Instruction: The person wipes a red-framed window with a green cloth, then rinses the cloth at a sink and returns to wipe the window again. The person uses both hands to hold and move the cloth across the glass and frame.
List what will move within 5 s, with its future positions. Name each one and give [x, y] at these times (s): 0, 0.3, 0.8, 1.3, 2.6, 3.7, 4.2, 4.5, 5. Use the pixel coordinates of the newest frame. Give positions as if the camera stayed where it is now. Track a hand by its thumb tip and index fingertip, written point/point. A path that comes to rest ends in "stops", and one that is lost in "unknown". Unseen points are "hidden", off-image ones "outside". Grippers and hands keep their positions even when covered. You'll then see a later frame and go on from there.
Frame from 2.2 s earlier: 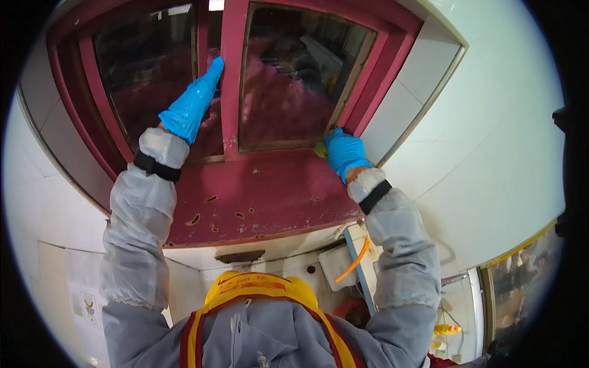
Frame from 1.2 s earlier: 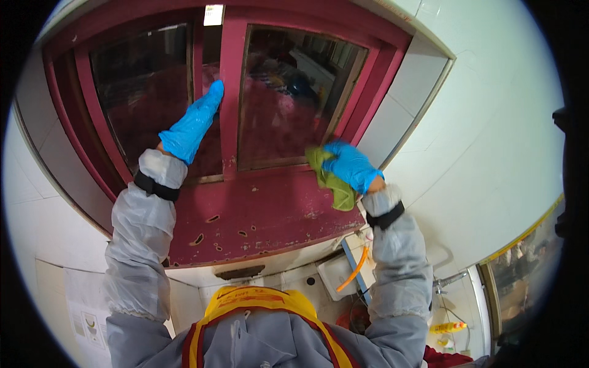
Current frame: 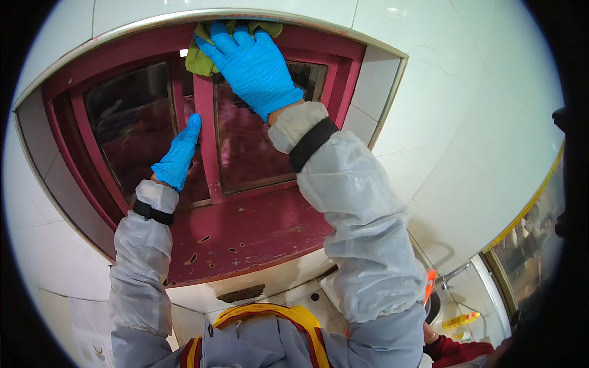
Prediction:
green cloth: [216, 44] [355, 61] [334, 159] [288, 187] [286, 200] [268, 214] [241, 207] [292, 206] [216, 186]
red-framed window sash: [260, 131] [264, 123] [263, 129] [257, 132] [262, 130] [264, 127] [263, 127] [264, 127] [264, 117]
left hand: [199, 118]/[204, 126] [197, 119]/[204, 122] [199, 119]/[206, 118] [193, 129]/[200, 116] [197, 123]/[200, 123] [198, 120]/[205, 124] [197, 121]/[204, 125] [197, 122]/[204, 125] [188, 117]/[206, 119]
right hand: [233, 57]/[211, 37] [353, 64]/[353, 53] [329, 169]/[333, 152] [295, 190]/[297, 185] [285, 203]/[280, 196] [268, 201]/[267, 197] [214, 219]/[213, 216] [287, 194]/[286, 190] [220, 172]/[209, 157]

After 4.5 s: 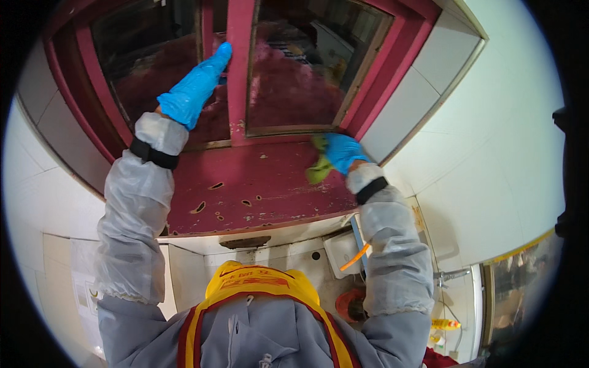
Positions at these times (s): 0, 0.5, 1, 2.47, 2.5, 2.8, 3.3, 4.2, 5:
green cloth: [320, 162] [240, 126] [243, 149] [280, 1] outside [367, 20] [351, 87] [286, 128] [272, 138]
red-framed window sash: [308, 66] [311, 56] [311, 56] [311, 61] [311, 61] [303, 59] [307, 63] [307, 56] [311, 54]
left hand: [228, 49]/[236, 55] [218, 43]/[239, 48] [204, 46]/[234, 53] [223, 50]/[235, 62] [223, 53]/[234, 63] [225, 51]/[236, 58] [226, 49]/[242, 57] [226, 49]/[243, 56] [209, 63]/[224, 58]
right hand: [318, 148]/[317, 142] [248, 110]/[236, 91] [247, 137]/[238, 126] [302, 15]/outside [286, 13]/outside [362, 29]/[358, 9] [342, 99]/[338, 93] [287, 139]/[279, 132] [281, 108]/[286, 87]

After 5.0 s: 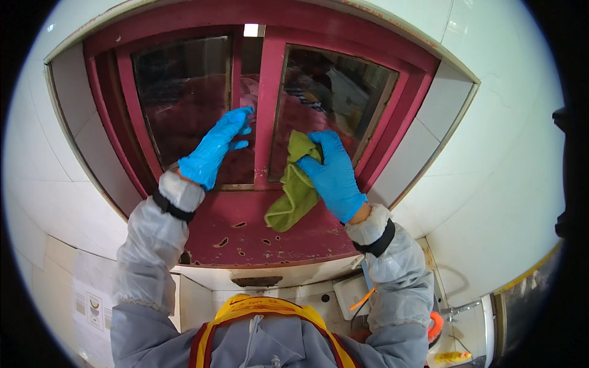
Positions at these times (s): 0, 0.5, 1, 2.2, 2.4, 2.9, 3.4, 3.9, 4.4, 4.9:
green cloth: [294, 186] [201, 151] [233, 113] [284, 93] [311, 117] [301, 97] [299, 104] [286, 100] [294, 126] [304, 104]
left hand: [242, 116]/[253, 111] [197, 132]/[207, 131] [229, 93]/[244, 93] [247, 88]/[252, 84] [251, 87]/[256, 83] [250, 89]/[255, 86] [250, 86]/[255, 83] [253, 88]/[257, 88] [246, 68]/[250, 67] [270, 86]/[273, 82]
right hand: [302, 160]/[307, 142] [240, 129]/[240, 119] [252, 127]/[253, 126] [249, 134]/[251, 132] [249, 135]/[251, 133] [247, 135]/[250, 134] [248, 134]/[249, 131] [246, 138]/[244, 128] [253, 135]/[254, 132] [250, 133]/[251, 132]

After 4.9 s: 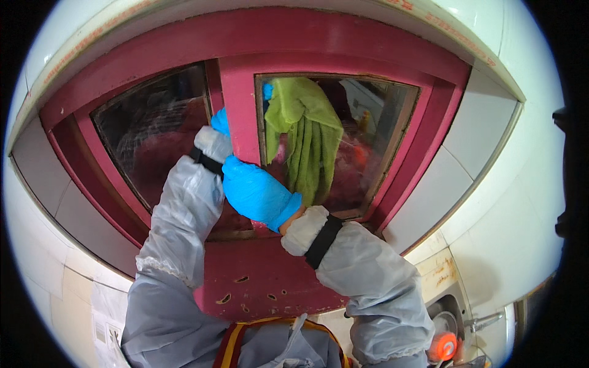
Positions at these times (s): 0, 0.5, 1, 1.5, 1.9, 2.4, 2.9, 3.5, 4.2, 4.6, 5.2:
green cloth: [305, 132] [298, 135] [294, 128] [299, 129] [292, 145] [234, 180] [328, 144] [291, 141] [287, 187] [291, 301] outside
red-framed window sash: [330, 147] [329, 146] [333, 146] [334, 145] [330, 144] [326, 139] [329, 142] [334, 144] [311, 119] hidden hidden
left hand: [261, 115]/[264, 108] [259, 120]/[262, 112] [252, 112]/[254, 101] [252, 112]/[249, 97] [253, 110]/[253, 92] [210, 159]/[223, 134] [239, 114]/[246, 98] [257, 121]/[262, 102] [223, 124]/[235, 113] [320, 191]/[323, 173] [364, 243]/[363, 226]
right hand: [239, 181]/[240, 179] [239, 181]/[240, 177] [241, 179]/[242, 177] [243, 178]/[245, 177] [237, 197]/[240, 196] [232, 214]/[251, 151] [331, 121]/[333, 101] [302, 114]/[280, 71] [293, 194]/[296, 171] [307, 291]/[302, 284] [372, 364]/[374, 352]

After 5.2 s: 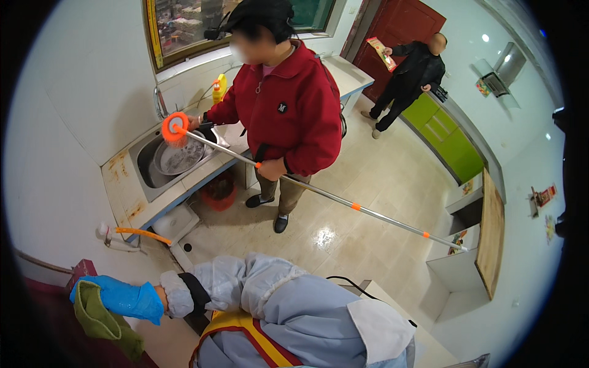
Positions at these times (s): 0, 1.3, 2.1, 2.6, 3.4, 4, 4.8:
green cloth: [103, 321] [103, 130] [202, 93] [187, 93] [63, 248] hidden hidden
right hand: [89, 298]/[79, 299] [108, 111]/[96, 103] [221, 91]/[209, 73] [207, 93]/[190, 76] [65, 240]/[35, 211] unknown

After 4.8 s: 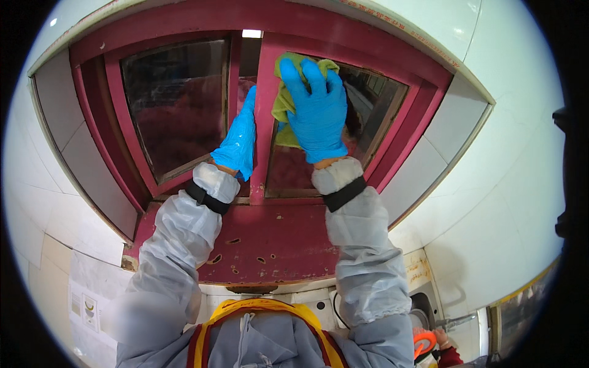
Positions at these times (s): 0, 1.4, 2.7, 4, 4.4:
green cloth: [293, 94] [313, 111] [310, 116] [336, 73] [337, 88]
red-framed window sash: [328, 130] [331, 126] [332, 125] hidden [271, 149]
right hand: [300, 97]/[299, 61] [321, 104]/[305, 66] [315, 100]/[303, 62] [320, 89]/[325, 84] [315, 102]/[328, 90]

